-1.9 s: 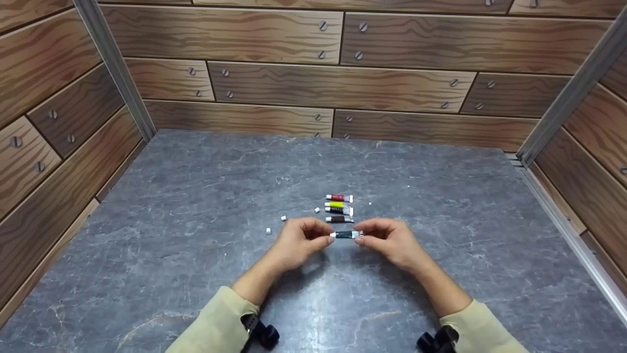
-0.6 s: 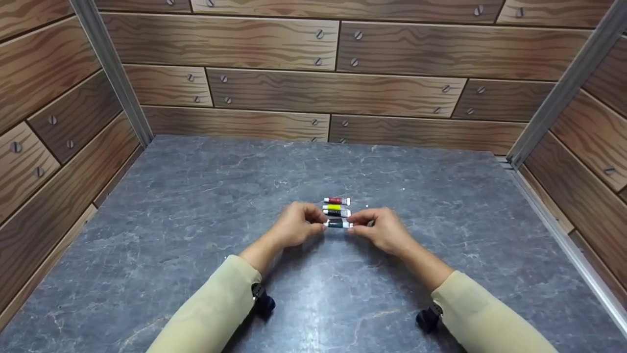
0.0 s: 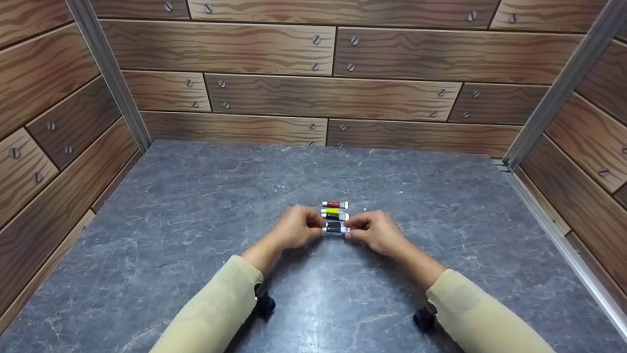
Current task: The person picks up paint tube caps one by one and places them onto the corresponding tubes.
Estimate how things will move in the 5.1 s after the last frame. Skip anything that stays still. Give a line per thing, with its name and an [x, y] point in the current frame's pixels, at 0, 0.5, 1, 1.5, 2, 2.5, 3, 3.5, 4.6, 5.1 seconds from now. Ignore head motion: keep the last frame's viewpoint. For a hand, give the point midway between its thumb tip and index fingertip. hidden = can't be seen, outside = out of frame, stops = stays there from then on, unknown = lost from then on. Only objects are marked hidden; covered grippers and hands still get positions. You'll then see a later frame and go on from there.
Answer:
left hand: [332, 235] [332, 235] [332, 237] [332, 237] [328, 231] [315, 221] [297, 212] [290, 208] [304, 213] [318, 215]
right hand: [353, 234] [352, 235] [351, 236] [351, 237] [369, 221] [392, 219] stops

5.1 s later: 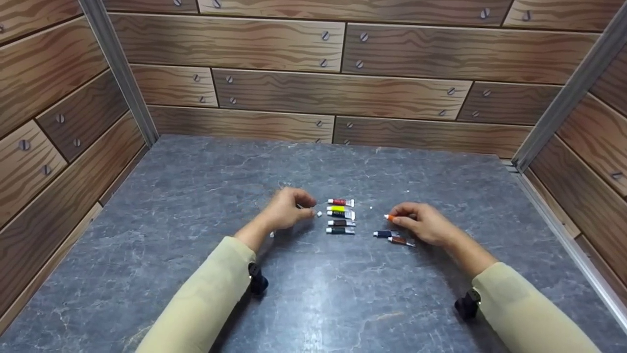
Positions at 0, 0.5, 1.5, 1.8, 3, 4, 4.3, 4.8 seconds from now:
orange paint tube: [392, 218] [390, 218] [382, 219] [382, 220] [374, 217] [361, 233] [358, 235] [353, 241]
small white tube cap: [319, 214] [319, 213] [319, 214] [321, 218] [326, 219] [331, 233] [333, 237] [333, 241]
left hand: [324, 213] [327, 216] [331, 219] [331, 222] [336, 223] [343, 237] [343, 241] [343, 245]
right hand: [397, 223] [395, 223] [389, 226] [388, 227] [381, 224] [368, 235] [366, 240] [364, 244]

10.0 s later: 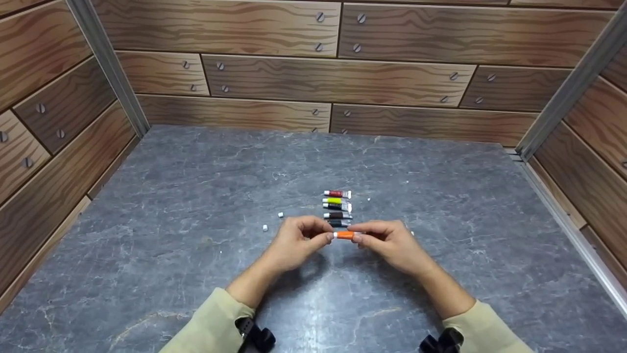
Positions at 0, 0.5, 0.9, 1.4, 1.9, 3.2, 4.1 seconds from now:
left hand: [342, 238] [344, 239] [342, 238] [339, 232] [336, 231] [334, 235] [317, 209]
right hand: [359, 237] [360, 237] [364, 235] [363, 229] [361, 228] [358, 233] [391, 216]

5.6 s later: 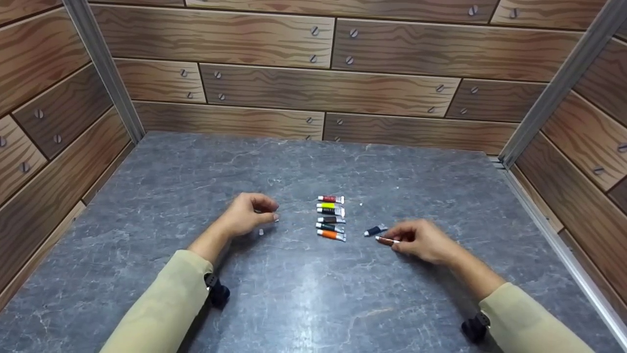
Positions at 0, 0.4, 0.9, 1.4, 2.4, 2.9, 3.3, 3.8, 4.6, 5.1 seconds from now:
reddish-brown paint tube: [388, 241] [389, 238] [383, 236] [378, 237] [368, 232] [361, 230] [357, 231] [354, 236] [348, 241] [345, 242]
small white tube cap: [276, 220] [276, 220] [277, 219] [276, 219] [289, 214] [305, 223] [310, 224] [316, 233] [326, 240] [328, 242]
left hand: [288, 217] [288, 218] [287, 221] [288, 223] [301, 219] [318, 227] [322, 229] [328, 236] [335, 245] [337, 246]
right hand: [396, 246] [397, 244] [390, 243] [385, 243] [376, 238] [370, 236] [366, 236] [363, 240] [358, 246] [356, 246]

